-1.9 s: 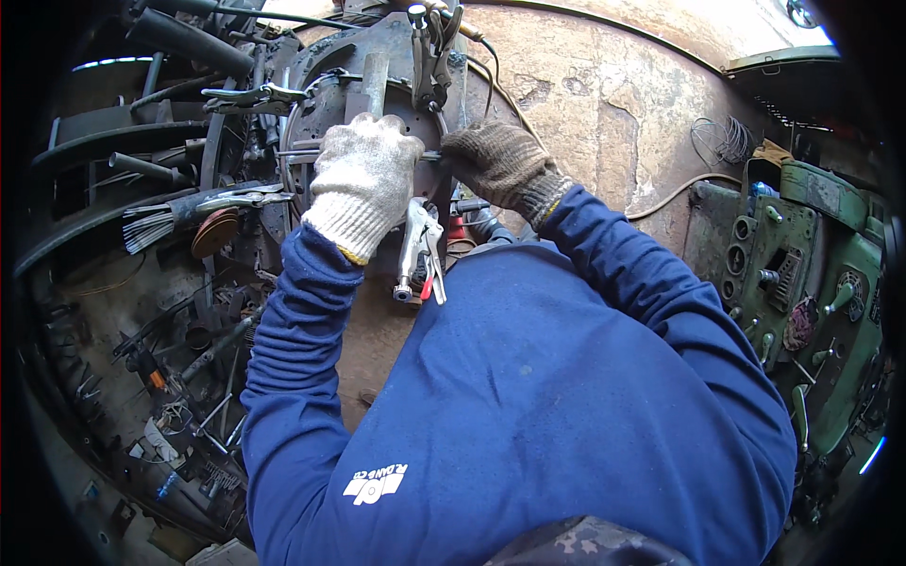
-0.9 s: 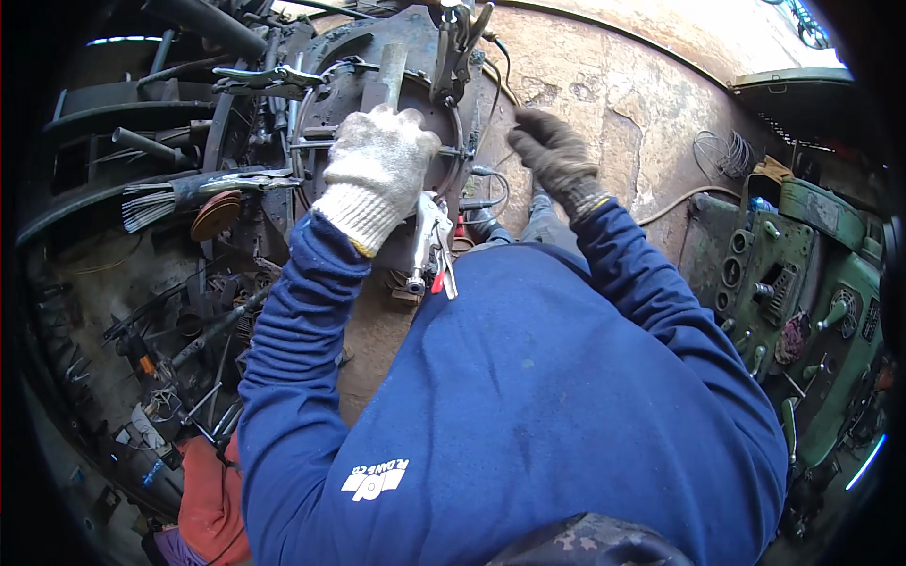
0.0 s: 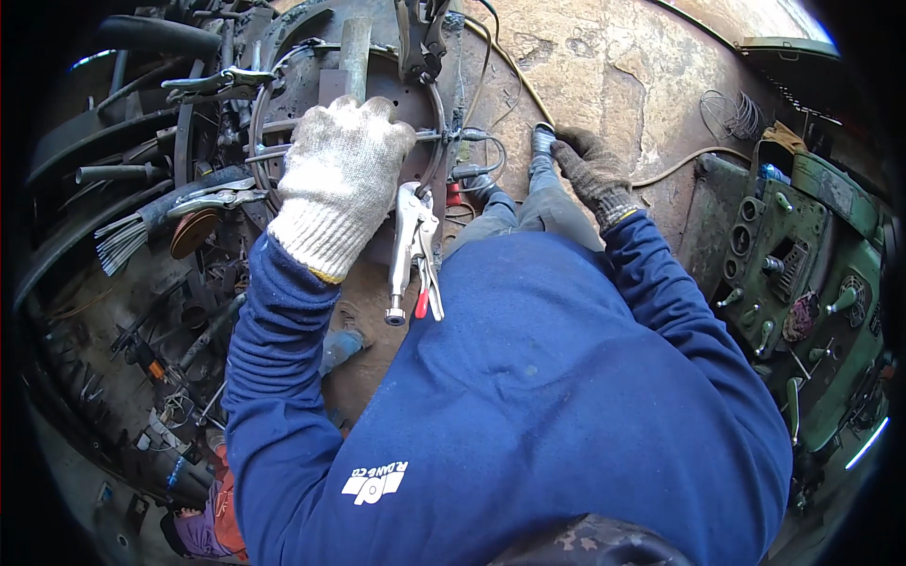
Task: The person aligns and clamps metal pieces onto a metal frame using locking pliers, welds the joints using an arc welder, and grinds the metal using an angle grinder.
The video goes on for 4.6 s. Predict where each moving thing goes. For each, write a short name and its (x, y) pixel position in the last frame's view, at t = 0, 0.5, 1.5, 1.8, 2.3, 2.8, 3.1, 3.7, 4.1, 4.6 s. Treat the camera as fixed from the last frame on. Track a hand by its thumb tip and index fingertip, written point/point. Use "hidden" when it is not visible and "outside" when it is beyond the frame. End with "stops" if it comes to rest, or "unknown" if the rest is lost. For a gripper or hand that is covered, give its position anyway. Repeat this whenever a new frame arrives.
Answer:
right hand: (552, 144)/(553, 137) (446, 151)/(443, 127) (519, 135)/(521, 113) (491, 140)/(489, 113) (466, 146)/(462, 120) (445, 142)/(447, 125) (445, 140)/(453, 126) (453, 146)/(448, 114) (444, 150)/(445, 126) (443, 152)/(442, 129)

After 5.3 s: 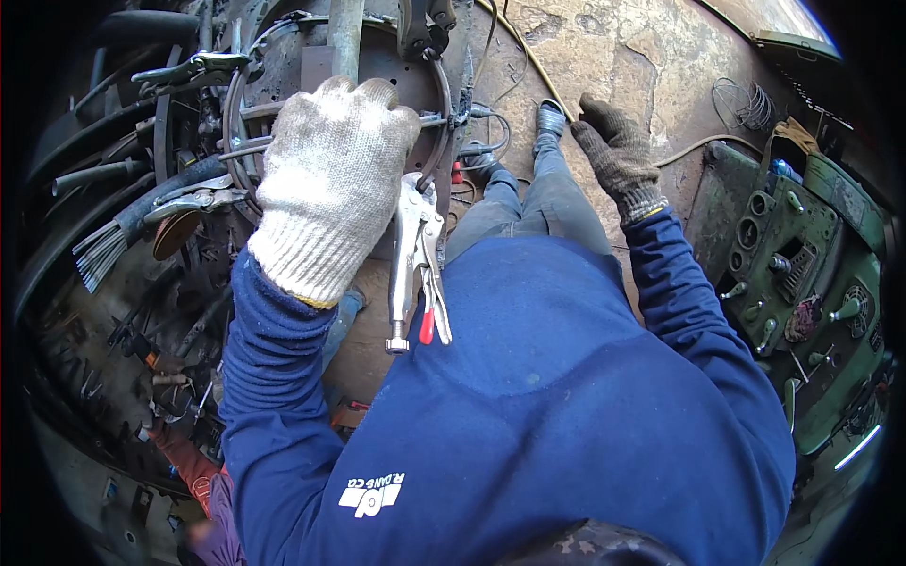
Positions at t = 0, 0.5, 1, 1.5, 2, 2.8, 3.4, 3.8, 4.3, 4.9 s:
welding electrode holder: hidden hidden hidden hidden hidden hidden hidden (780, 125) (568, 125) (552, 124)
thin metal rod: (334, 134) (332, 134) (330, 132) (328, 128) (334, 124) (326, 132) (333, 116) (324, 111) (326, 122) (325, 127)
left hand: (392, 149)/(391, 129) (385, 139)/(394, 125) (394, 138)/(401, 125) (397, 133)/(399, 124) (412, 144)/(413, 129) (421, 146)/(417, 142) (407, 132)/(414, 120) (383, 117)/(392, 111) (386, 127)/(397, 117) (389, 135)/(397, 123)
right hand: (573, 121)/(579, 103) (563, 137)/(567, 116) (558, 134)/(560, 115) (560, 132)/(561, 115) outside unknown

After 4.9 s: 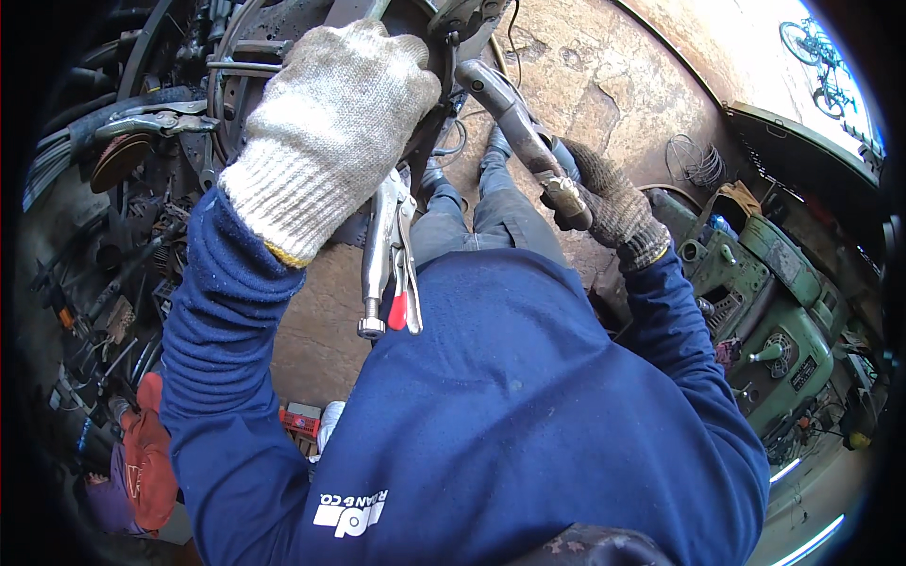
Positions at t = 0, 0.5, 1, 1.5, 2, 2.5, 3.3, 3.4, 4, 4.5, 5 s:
welding electrode holder: (529, 139) (525, 143) (529, 148) (534, 148) (538, 148) (520, 147) (489, 159) (489, 159) (489, 156) (537, 147) (577, 142)
left hand: (384, 103)/(396, 94) (388, 102)/(399, 91) (386, 107)/(401, 86) (395, 87)/(404, 59) (395, 92)/(402, 88) (394, 98)/(402, 93) (393, 104)/(397, 92) (393, 106)/(397, 93) (394, 105)/(396, 97) (390, 104)/(399, 83) (396, 109)/(403, 92)
right hand: (545, 189)/(547, 141) (541, 191)/(546, 140) (542, 191)/(550, 139) (555, 193)/(556, 143) (557, 195)/(560, 149) (541, 207)/(547, 145) (531, 197)/(542, 139) (530, 196)/(541, 139) (527, 195)/(540, 136) (542, 187)/(543, 139) (560, 191)/(593, 150)

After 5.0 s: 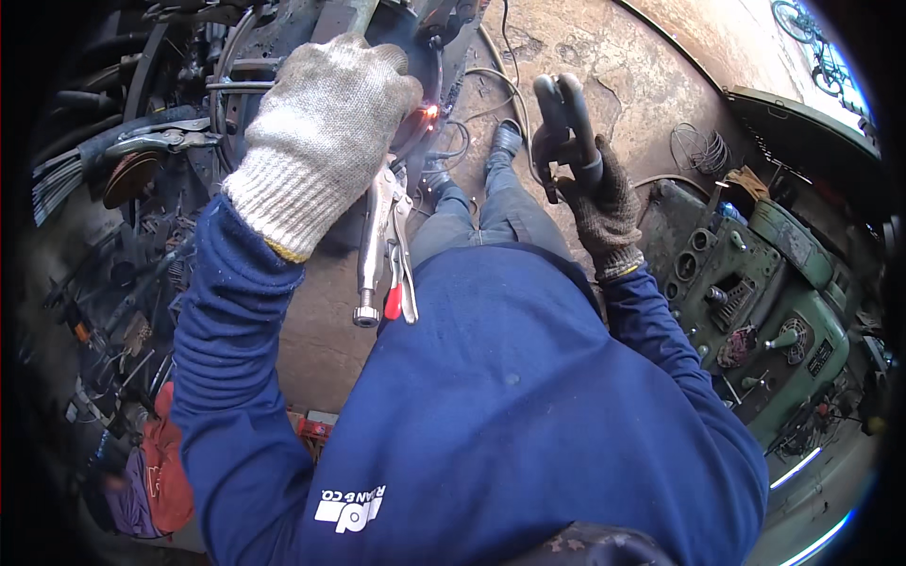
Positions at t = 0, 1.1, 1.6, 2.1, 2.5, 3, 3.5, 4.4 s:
welding electrode holder: (572, 134) (670, 93) outside hidden hidden hidden hidden hidden
thin metal rod: (319, 93) (339, 81) (314, 98) stops
left hand: (387, 114)/(392, 98) (362, 104)/(387, 52) (256, 150)/(231, 82) (588, 227)/(538, 174) (535, 200)/(495, 159) (379, 126)/(355, 136) (328, 117)/(326, 145) (331, 138)/(331, 162)
right hand: (559, 184)/(589, 141) (639, 136)/(663, 108) (694, 3)/outside unknown

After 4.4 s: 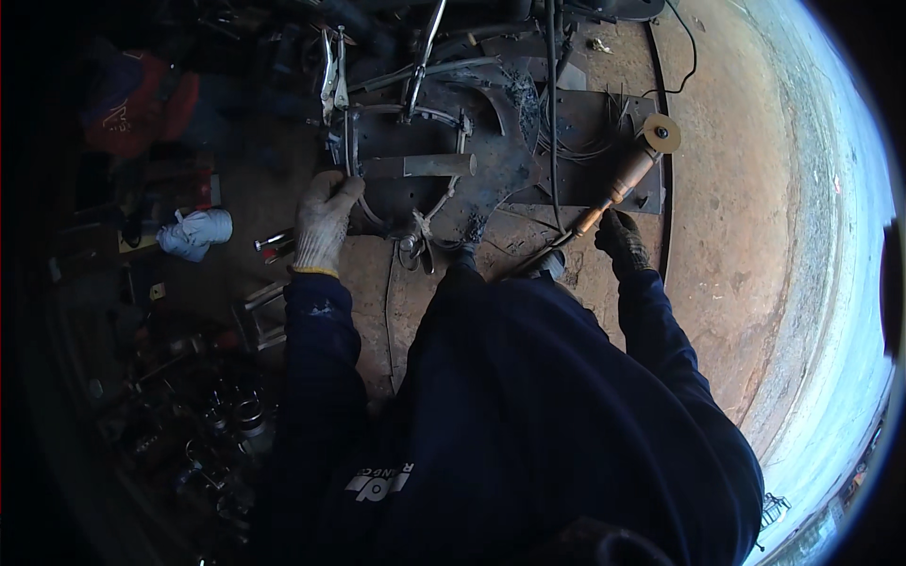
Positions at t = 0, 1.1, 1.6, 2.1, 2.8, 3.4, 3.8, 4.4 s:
dark locking pliers: (418, 243) (393, 215) (396, 217) (443, 212) (528, 253) (470, 275) (457, 288) (458, 235)
left hand: (356, 180)/(350, 181) (442, 253)/(445, 207) (445, 263)/(450, 223) (485, 260)/(489, 240) (498, 305)/(506, 244) (448, 280)/(469, 246) (426, 283)/(455, 259) (425, 273)/(446, 238)
right hand: (607, 210)/(601, 214) (459, 280)/(452, 262) (451, 310)/(463, 271) (524, 310)/(518, 286) (525, 284)/(524, 274) (497, 326)/(576, 197) (474, 335)/(461, 247) (467, 288)/(476, 244)

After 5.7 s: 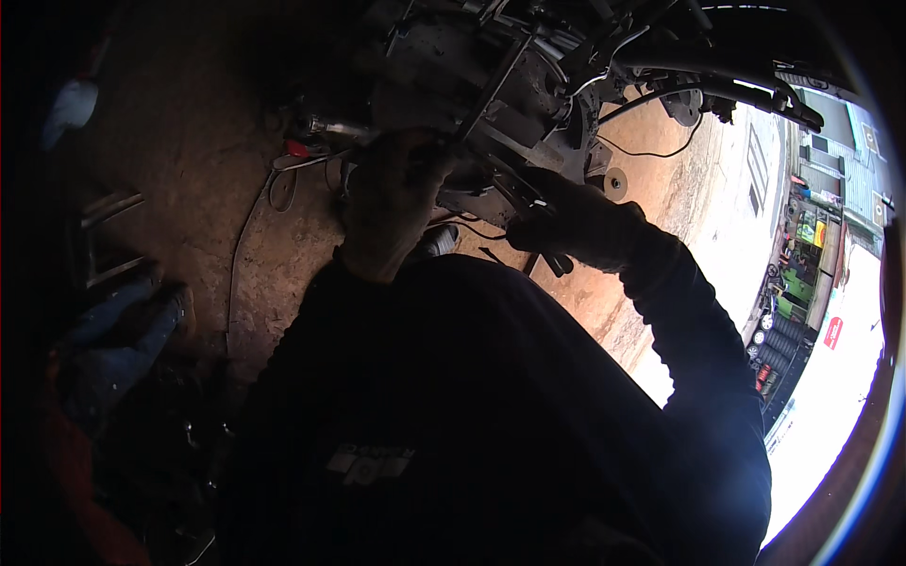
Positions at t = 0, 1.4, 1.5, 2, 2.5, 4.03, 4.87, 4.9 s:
dark locking pliers: (510, 191) (504, 188) (504, 187) (517, 195) (525, 209) (533, 221) stops
left hand: (450, 157)/(441, 140) (452, 156)/(436, 143) (455, 172)/(437, 157) (515, 190)/(523, 169) (525, 191)/(526, 174) (530, 188)/(536, 168) (517, 193)/(512, 169) (520, 197)/(516, 171)
right hand: (509, 234)/(504, 180) (506, 232)/(505, 197) (508, 235)/(504, 195) (510, 234)/(504, 165) (515, 259)/(500, 169) (562, 245)/(558, 225) (522, 260)/(539, 185) (522, 259)/(538, 184)

